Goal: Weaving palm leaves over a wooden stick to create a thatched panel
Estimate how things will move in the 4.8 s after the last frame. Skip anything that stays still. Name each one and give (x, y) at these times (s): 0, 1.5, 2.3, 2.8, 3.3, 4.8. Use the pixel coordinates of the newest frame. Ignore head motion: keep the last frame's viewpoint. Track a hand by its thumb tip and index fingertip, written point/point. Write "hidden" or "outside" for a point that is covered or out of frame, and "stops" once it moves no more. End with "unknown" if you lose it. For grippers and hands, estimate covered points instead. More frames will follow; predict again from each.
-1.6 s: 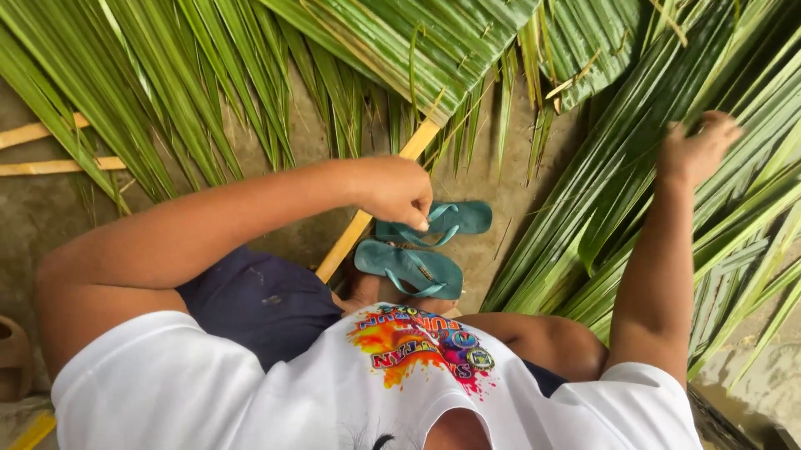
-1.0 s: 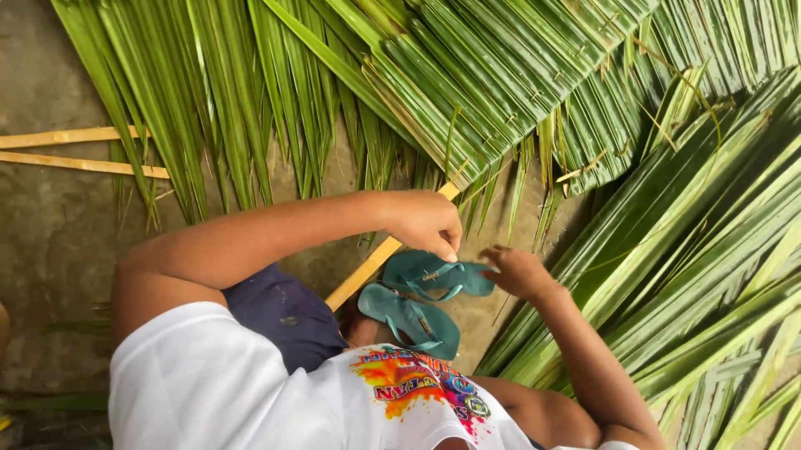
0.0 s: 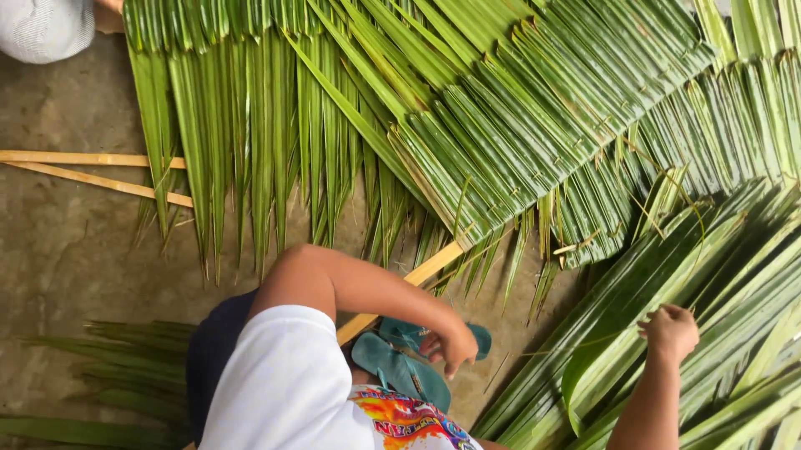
long green palm leaf: (619, 312) (624, 309) (670, 281) (599, 274) (588, 263) (604, 248)
dark green palm leaf: hidden hidden hidden (594, 280) (589, 269) (598, 260)
thin yellow leaf midrib: (645, 320) (627, 330) stops
left hand: (454, 369)/(481, 354) (459, 381)/(471, 374) (612, 244)/(604, 216) (551, 255)/(551, 241) (547, 243)/(549, 231) (586, 213)/(578, 214)
right hand: (663, 311)/(664, 308) (644, 308)/(655, 314) (613, 288)/(607, 293) (649, 291)/(652, 296) (564, 268)/(602, 268) (586, 245)/(597, 249)

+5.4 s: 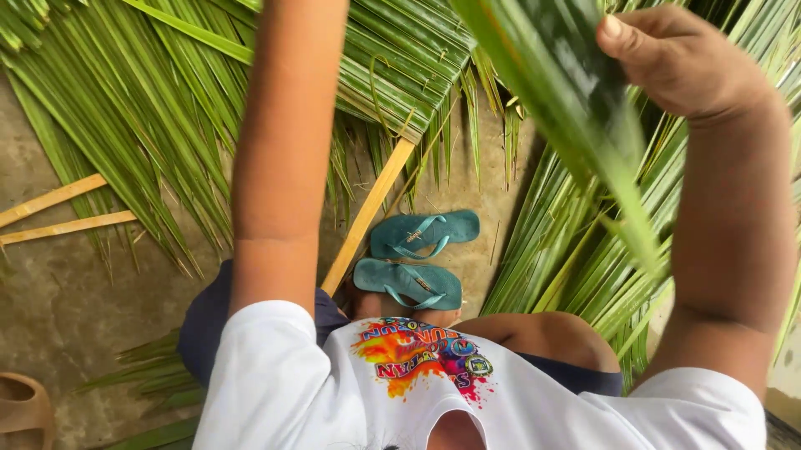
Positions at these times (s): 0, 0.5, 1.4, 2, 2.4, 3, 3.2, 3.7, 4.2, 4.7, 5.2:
long green palm leaf: (532, 81) (443, 152) (396, 177) (386, 163) (391, 164) (394, 165) (390, 165) (400, 169) (389, 163) (373, 149) (355, 136)
dark green palm leaf: (576, 69) (434, 123) (400, 162) (383, 149) (387, 149) (390, 150) (388, 151) (401, 152) (394, 147) (374, 130) (366, 124)
left hand: (475, 9)/(449, 21) (238, 76)/(235, 60) (372, 140)/(358, 141) (395, 138)/(382, 137) (384, 139)/(380, 135) (387, 140)/(383, 137) (388, 139)/(384, 149) (393, 137)/(389, 153) (390, 137)/(390, 141) (393, 141)/(383, 158) (330, 107)/(298, 92)
right hand: (609, 29)/(614, 70) (653, 244)/(641, 226) (405, 177)/(413, 174) (409, 160)/(423, 152) (411, 156)/(418, 154) (414, 158)/(421, 156) (419, 153)/(436, 143) (423, 178)/(441, 163) (411, 160)/(429, 160) (413, 151)/(413, 153) (412, 152)/(412, 149)

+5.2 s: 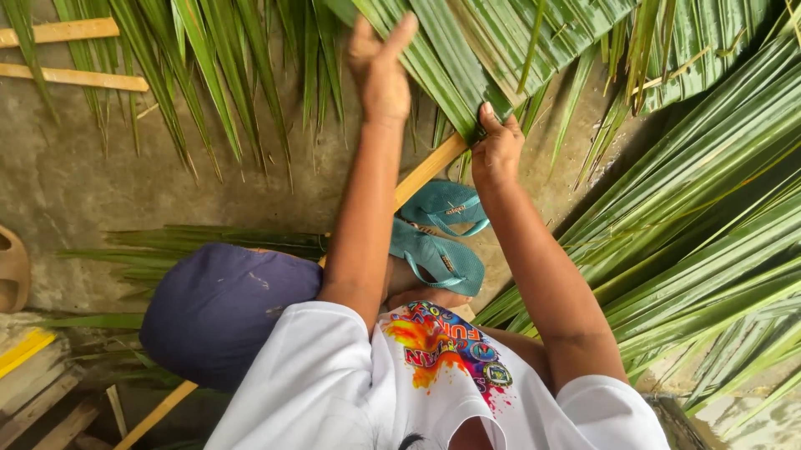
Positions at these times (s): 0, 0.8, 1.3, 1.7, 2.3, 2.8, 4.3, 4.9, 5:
thatched palm panel on wooden stick: (538, 35) (542, 25) (556, 19) (553, 19) (545, 20) (550, 18) stops
long green palm leaf: (428, 69) (414, 54) (423, 52) (424, 54) (425, 43) (428, 41) (419, 43) (433, 41) (434, 43)
dark green palm leaf: (457, 63) (445, 48) (447, 44) (451, 42) (455, 36) (458, 34) (448, 31) (460, 31) (461, 33)
left hand: (414, 24)/outside (497, 81)/(462, 97) (489, 85)/(482, 89) (484, 85)/(471, 99) (489, 71)/(480, 87) (494, 74)/(477, 91) (483, 62)/(477, 89) (489, 59)/(478, 91) (490, 59)/(485, 86)
right hand: (488, 106)/(489, 103) (515, 86)/(493, 88) (527, 112)/(536, 97) (527, 75)/(530, 76) (545, 63)/(549, 68) (536, 60)/(538, 67) (536, 91)/(542, 78) (503, 111)/(492, 117) (509, 110)/(501, 117)

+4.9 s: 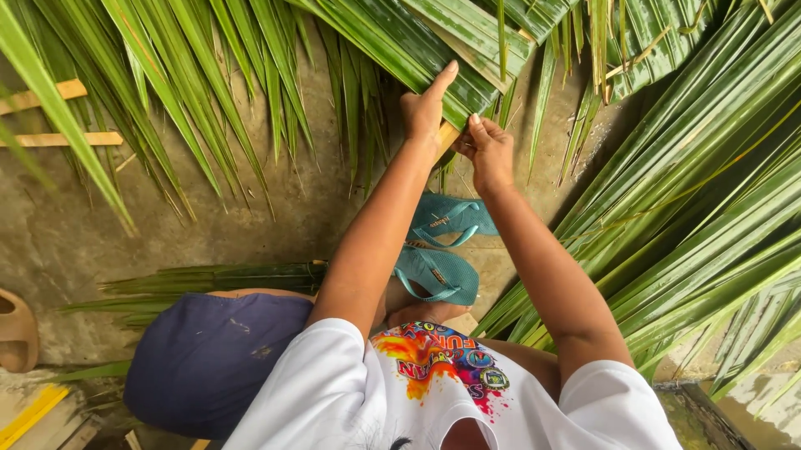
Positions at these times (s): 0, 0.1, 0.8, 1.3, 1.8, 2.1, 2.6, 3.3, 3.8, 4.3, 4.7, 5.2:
thatched palm panel on wooden stick: (494, 27) (496, 30) (503, 31) (495, 28) (497, 29) (499, 24) (500, 9) outside outside (493, 1) outside outside
long green palm leaf: (394, 56) (396, 58) (406, 52) (404, 48) (406, 48) (405, 48) (392, 46) (391, 40) (391, 39) (389, 36) stops
dark green palm leaf: (419, 44) (421, 46) (432, 38) (429, 34) (431, 35) (430, 32) (421, 32) (418, 26) (418, 27) (417, 26) (420, 24) (424, 21)
left hand: (451, 68)/(444, 100) (452, 68)/(451, 94) (461, 58)/(454, 90) (455, 60)/(444, 94) (454, 57)/(454, 71) (455, 52)/(438, 91) (447, 68)/(442, 72) (446, 59)/(429, 95) (444, 65)/(441, 73) (442, 59)/(428, 93) stops
right hand: (472, 116)/(462, 123) (478, 114)/(470, 122) (499, 85)/(489, 86) (505, 88)/(496, 96) (460, 114)/(465, 97) (485, 95)/(477, 95) (549, 44)/(522, 54) (520, 43)/(514, 39) (523, 39)/(516, 41) (522, 28)/(519, 37) (504, 44)/(521, 34) (502, 37)/(514, 44)

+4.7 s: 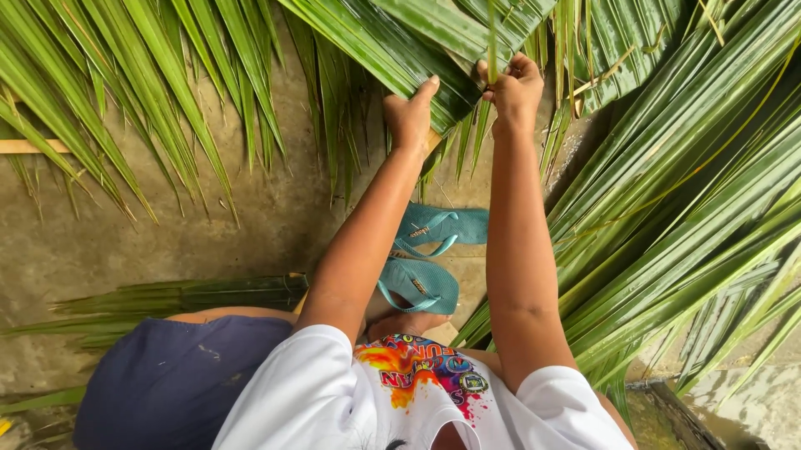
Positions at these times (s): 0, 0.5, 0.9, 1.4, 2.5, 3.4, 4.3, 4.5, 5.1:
thatched palm panel on wooden stick: (488, 25) (494, 24) (490, 23) (493, 25) (492, 32) (494, 28) (490, 25) (495, 22) (502, 11)
long green palm leaf: (379, 56) (385, 55) (384, 55) (386, 56) (389, 54) (413, 49) (396, 46) (395, 41) (387, 41)
dark green palm leaf: (409, 45) (413, 43) (414, 43) (416, 44) (419, 43) (439, 41) (424, 33) (423, 29) (415, 28)
left hand: (430, 79)/(417, 107) (436, 78)/(421, 109) (436, 77)/(428, 103) (441, 82)/(435, 99) (441, 77)/(435, 93) (451, 64)/(438, 91) (442, 56)/(432, 74) (442, 53)/(440, 76) (440, 59)/(438, 83)
right hand: (491, 67)/(508, 57) (489, 62)/(501, 69) (486, 63)/(504, 60) (499, 44)/(514, 57) (485, 94)/(518, 46) (506, 93)/(516, 42) (497, 96)/(546, 34) (458, 114)/(452, 119) (477, 58)/(497, 83)

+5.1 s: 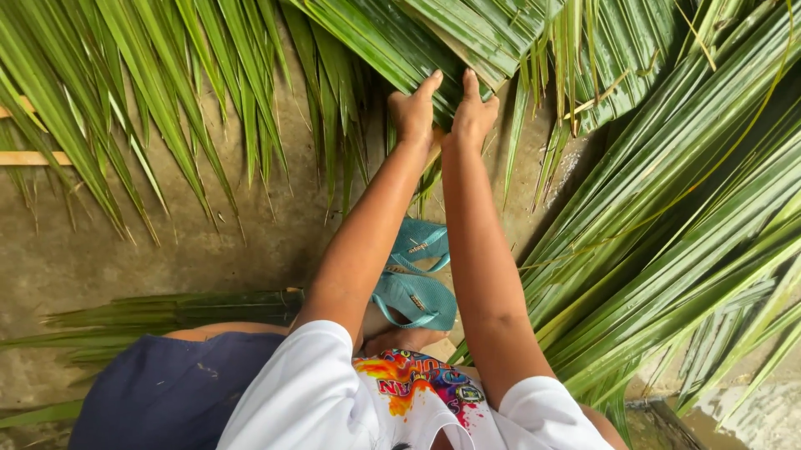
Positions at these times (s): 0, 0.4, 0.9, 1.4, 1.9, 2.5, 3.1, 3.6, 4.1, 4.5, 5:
long green palm leaf: (382, 56) (386, 55) (389, 55) (406, 50) (411, 50) (418, 45) (415, 44) (386, 63) (378, 64) (379, 64) (376, 54)
dark green palm leaf: (409, 44) (414, 43) (416, 44) (431, 40) (435, 41) (439, 38) (435, 36) (407, 54) (400, 53) (400, 54) (400, 45)
left hand: (435, 74)/(433, 97) (439, 69)/(429, 97) (439, 71)/(433, 92) (456, 65)/(444, 93) (455, 57)/(434, 84) (463, 52)/(443, 75) (461, 53)/(436, 77) (441, 86)/(433, 105) (441, 88)/(422, 119) (439, 85)/(432, 106) (444, 71)/(424, 103)
right hand: (471, 73)/(490, 96) (450, 138)/(438, 139) (459, 132)/(442, 139) (477, 118)/(457, 124) (498, 83)/(491, 91) (463, 113)/(462, 117) (500, 93)/(493, 104) (470, 85)/(472, 81) (476, 82)/(476, 82) (462, 77)/(473, 72) (465, 72)/(481, 71)

